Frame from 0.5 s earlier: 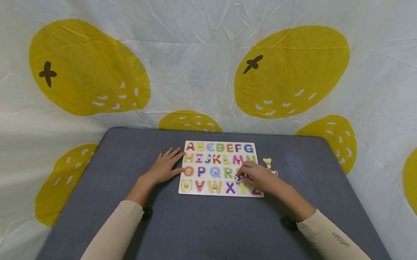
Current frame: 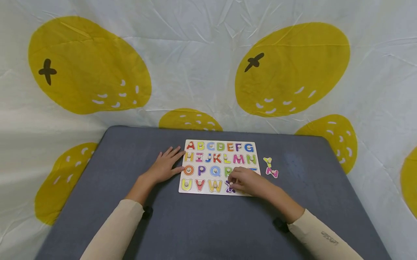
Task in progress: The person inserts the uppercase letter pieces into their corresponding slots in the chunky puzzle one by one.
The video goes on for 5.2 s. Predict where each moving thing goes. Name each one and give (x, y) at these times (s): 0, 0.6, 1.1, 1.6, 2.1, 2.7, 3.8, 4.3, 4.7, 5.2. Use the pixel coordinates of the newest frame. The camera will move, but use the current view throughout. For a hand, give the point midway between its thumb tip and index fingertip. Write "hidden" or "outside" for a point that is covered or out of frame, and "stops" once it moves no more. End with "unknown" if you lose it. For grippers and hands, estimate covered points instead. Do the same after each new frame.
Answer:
yellow letter Y piece: (268, 162) (268, 162) (268, 162) (268, 162) (268, 162) (268, 163) (249, 180) (243, 186) stops
right hand: (234, 186) (233, 188) (234, 187) (258, 176) (276, 165) (273, 163) (254, 182) (247, 189) (246, 189) (255, 185)

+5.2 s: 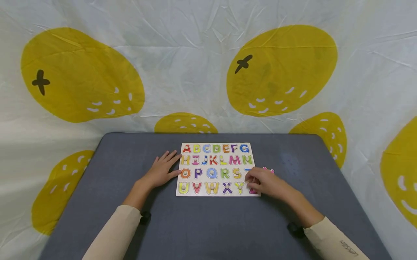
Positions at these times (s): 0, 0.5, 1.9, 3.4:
pink letter Z piece: (268, 171) (267, 171) (262, 176) (253, 189)
right hand: (251, 185) (270, 175) (268, 178) (255, 191)

